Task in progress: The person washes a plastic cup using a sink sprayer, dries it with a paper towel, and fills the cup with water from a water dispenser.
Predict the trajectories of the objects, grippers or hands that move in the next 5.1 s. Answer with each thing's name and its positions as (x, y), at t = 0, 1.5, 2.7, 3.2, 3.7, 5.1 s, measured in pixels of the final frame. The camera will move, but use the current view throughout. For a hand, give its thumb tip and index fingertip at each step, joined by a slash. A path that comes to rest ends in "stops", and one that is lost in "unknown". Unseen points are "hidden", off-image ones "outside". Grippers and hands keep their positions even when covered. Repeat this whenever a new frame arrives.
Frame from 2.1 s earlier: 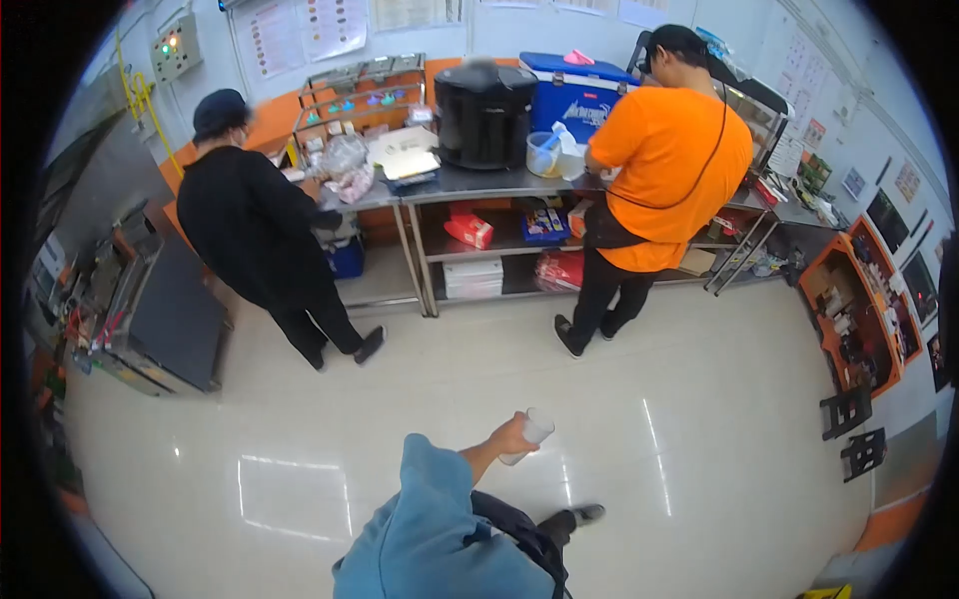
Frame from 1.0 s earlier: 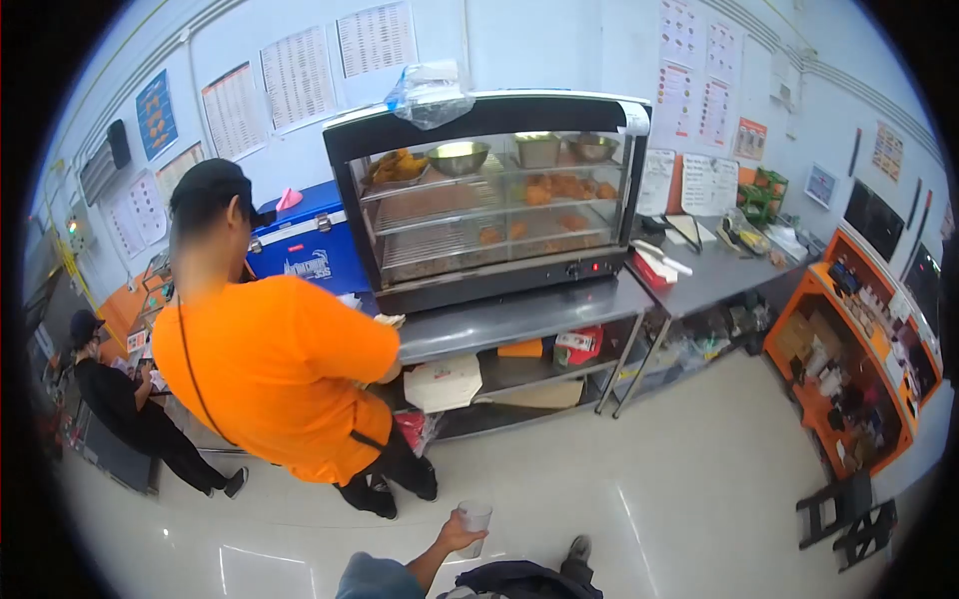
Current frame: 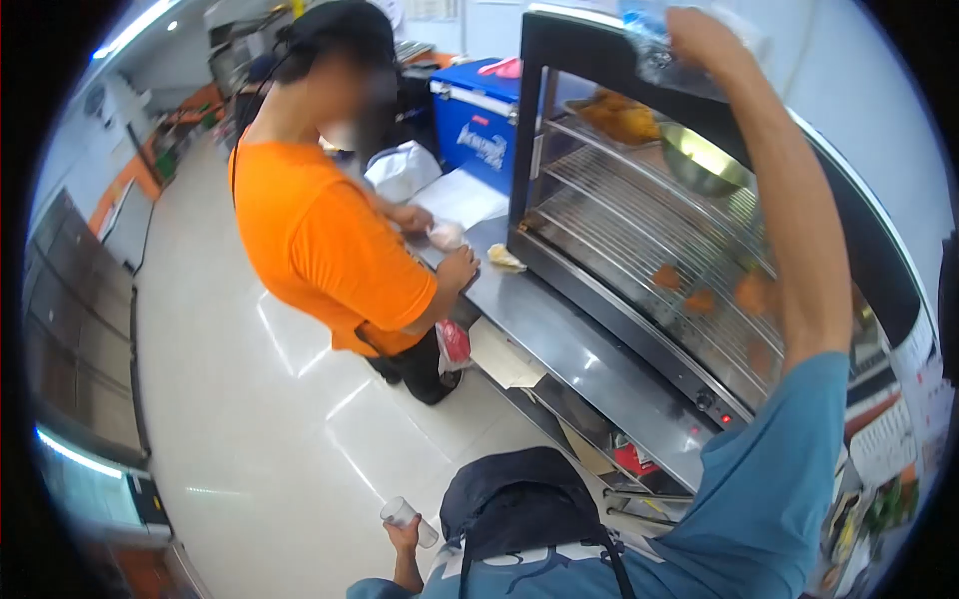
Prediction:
clear plastic cup: (408, 521) hidden (702, 524) (673, 531) (669, 533) (725, 557)
white paper towel: hidden hidden (710, 523) (693, 535) (675, 547) (759, 555)
clear plastic tissue pack: (674, 48) (765, 66) (725, 57) stops
left hand: (421, 516)/(393, 515) (480, 479)/(456, 455) (690, 542)/(705, 508) (665, 540)/(680, 514) (663, 553)/(668, 517) (727, 567)/(726, 553)
right hand: (680, 44)/(680, 38) (733, 101)/(740, 101) (708, 546)/(704, 532) (673, 563)/(672, 537) (689, 565)/(682, 545) (764, 555)/(757, 551)

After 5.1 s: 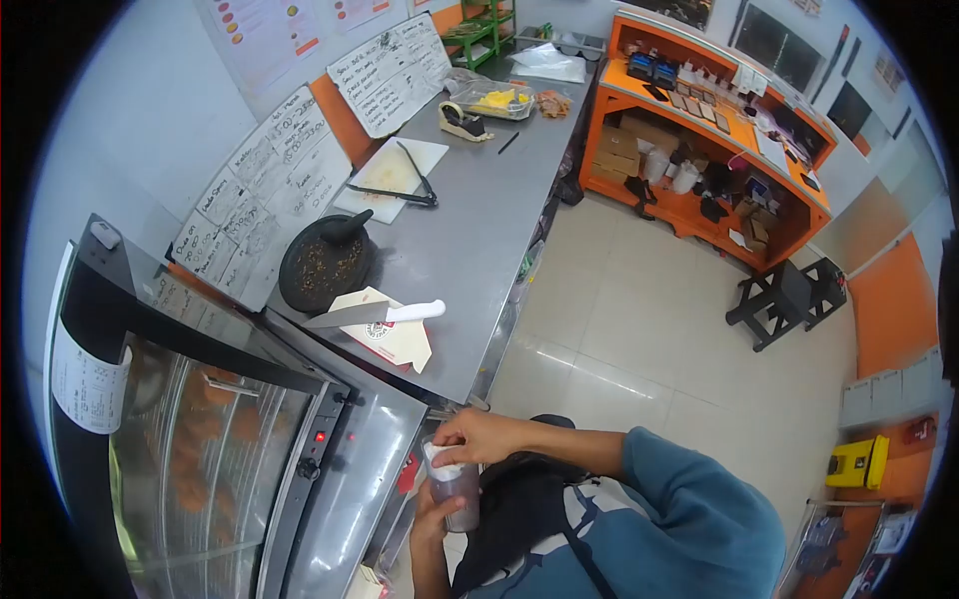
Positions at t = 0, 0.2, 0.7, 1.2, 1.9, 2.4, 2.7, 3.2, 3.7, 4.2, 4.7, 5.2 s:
clear plastic cup: (454, 490) (448, 499) (482, 482) (448, 516) (448, 512) (441, 529) (435, 515) (423, 551) (420, 547) (426, 574) outside outside
white paper towel: (442, 461) (442, 473) (498, 469) (460, 499) (444, 502) (453, 506) (440, 511) (433, 518) (428, 455) (449, 543) outside outside
left hand: (464, 500)/(457, 464) (433, 510)/(464, 477) (477, 505)/(481, 453) (440, 531)/(469, 502) (466, 523)/(443, 476) (429, 531)/(466, 503) (459, 531)/(434, 482) (398, 543)/(445, 523) (383, 546)/(431, 506) (435, 580)/(391, 551) outside outside
right hand: (439, 464)/(440, 452) (443, 477)/(441, 469) (501, 473)/(498, 464) (470, 503)/(465, 492) (454, 509)/(446, 500) (466, 507)/(459, 498) (450, 515)/(448, 508) (444, 522)/(443, 514) (435, 459)/(430, 453) (431, 573)/(416, 548) outside outside

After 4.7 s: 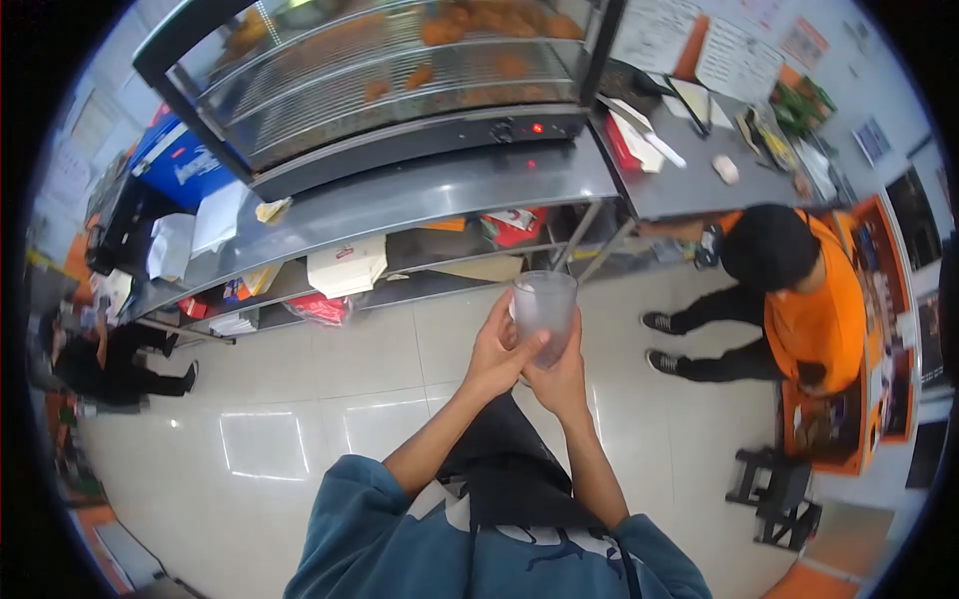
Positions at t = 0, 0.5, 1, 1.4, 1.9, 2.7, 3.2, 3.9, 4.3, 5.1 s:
clear plastic cup: (542, 316) (532, 387) (531, 365) (558, 362) (517, 388) (259, 402) (167, 458) (122, 403) (110, 354) (102, 312)
white paper towel: (574, 270) (501, 351) (502, 388) (516, 373) hidden hidden hidden hidden (107, 374) (94, 323)
left hand: (547, 335)/(526, 292) (496, 373)/(501, 342) (498, 428)/(496, 368) (534, 435)/(537, 376) (486, 428)/(475, 369) (267, 461)/(245, 433) (185, 494)/(172, 481) (121, 417)/(115, 412) (113, 375)/(107, 370) (93, 334)/(93, 323)
right hand: (521, 354)/(570, 304) (514, 415)/(553, 362) (512, 397)/(560, 348) (554, 405)/(590, 351) (534, 414)/(552, 357) (260, 427)/(263, 390) (169, 473)/(167, 447) (118, 408)/(124, 392) (107, 361)/(113, 349) (101, 316)/(104, 316)

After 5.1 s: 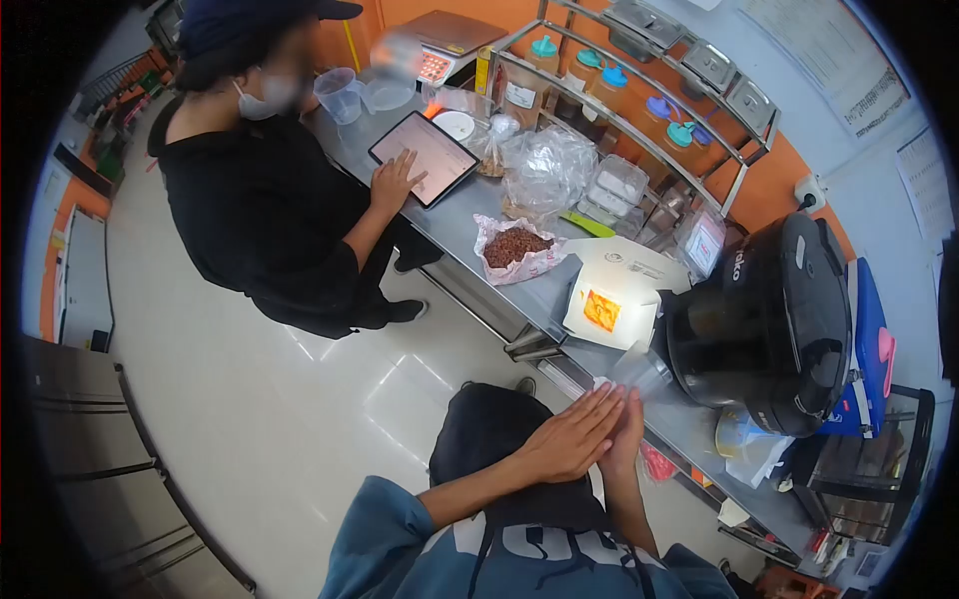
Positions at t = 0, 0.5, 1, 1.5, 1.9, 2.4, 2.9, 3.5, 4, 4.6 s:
clear plastic cup: (635, 382) (654, 356) (664, 386) (674, 381) (660, 385) (647, 392) (656, 393) (676, 469) (606, 584) outside
white paper towel: (602, 385) (606, 389) (609, 393) (624, 393) (628, 383) hidden hidden hidden hidden outside
left hand: (608, 443)/(618, 402) (605, 394)/(608, 354) (598, 363)/(631, 373) (607, 361)/(643, 375) (618, 357)/(648, 376) (632, 372)/(649, 380) (638, 371)/(646, 366) (657, 468)/(659, 447) (604, 577)/(610, 569) outside
right hand: (632, 396)/(621, 384) (640, 367)/(667, 348) (635, 388)/(681, 369) (640, 382)/(688, 363) (627, 390)/(682, 370) (630, 413)/(672, 372) (636, 409)/(672, 376) (669, 476)/(687, 460) (621, 590)/(622, 577) outside

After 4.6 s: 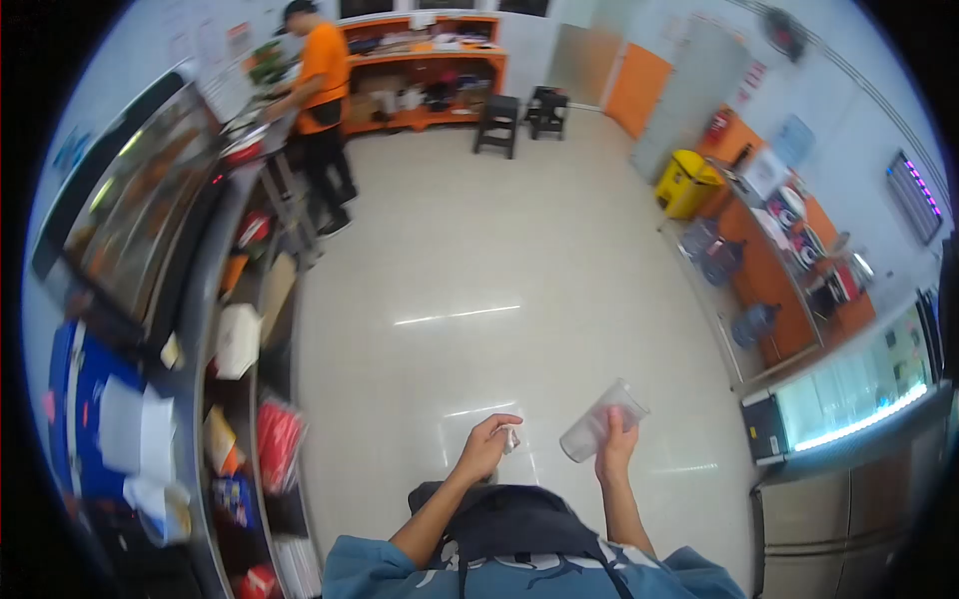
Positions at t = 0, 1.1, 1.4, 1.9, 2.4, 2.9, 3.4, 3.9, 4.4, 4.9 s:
clear plastic cup: (604, 421) (691, 248) (707, 176) (698, 152) (713, 132) (722, 135) (718, 134) (740, 145) (761, 174) (762, 180)
white paper towel: (511, 439) (636, 182) (654, 147) hidden hidden hidden hidden hidden hidden hidden
left hand: (505, 432)/(518, 424) (641, 184)/(640, 187) (657, 148)/(657, 151) (654, 124)/(650, 128) (653, 130)/(650, 132) (649, 134)/(646, 134) (689, 143)/(685, 144) (650, 142)/(647, 145) (674, 83)/(674, 84) (719, 84)/(721, 80)
right hand: (611, 412)/(615, 404) (702, 242)/(700, 253) (710, 172)/(712, 180) (692, 145)/(701, 157) (709, 126)/(716, 137) (719, 128)/(724, 141) (716, 129)/(721, 141) (737, 142)/(746, 150) (758, 169)/(765, 179) (758, 175)/(767, 184)

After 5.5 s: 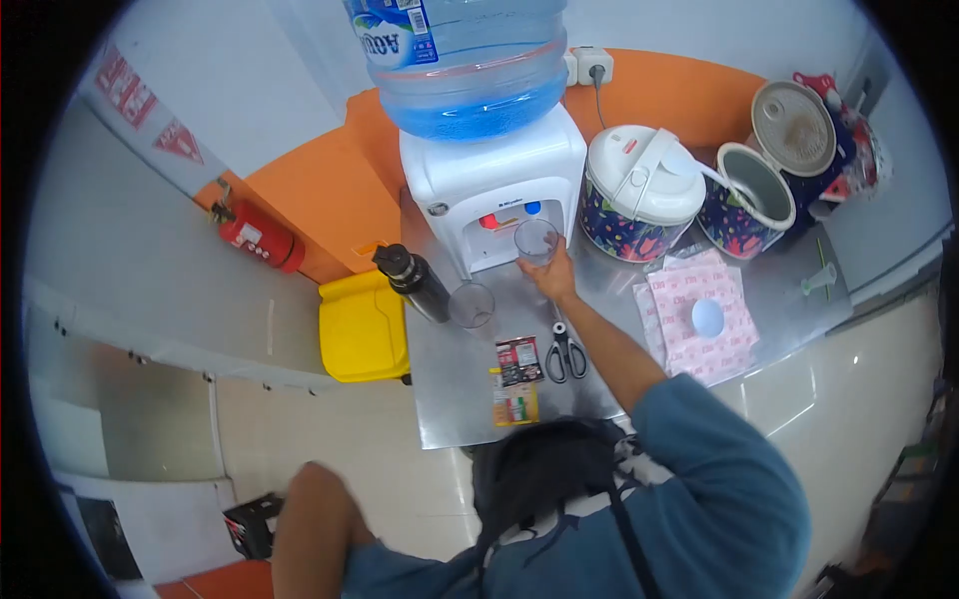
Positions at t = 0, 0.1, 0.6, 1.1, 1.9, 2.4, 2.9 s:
left hand: (287, 493)/(231, 452) (391, 365)/(353, 322) (549, 253)/(554, 212) (534, 260)/(545, 230) stops

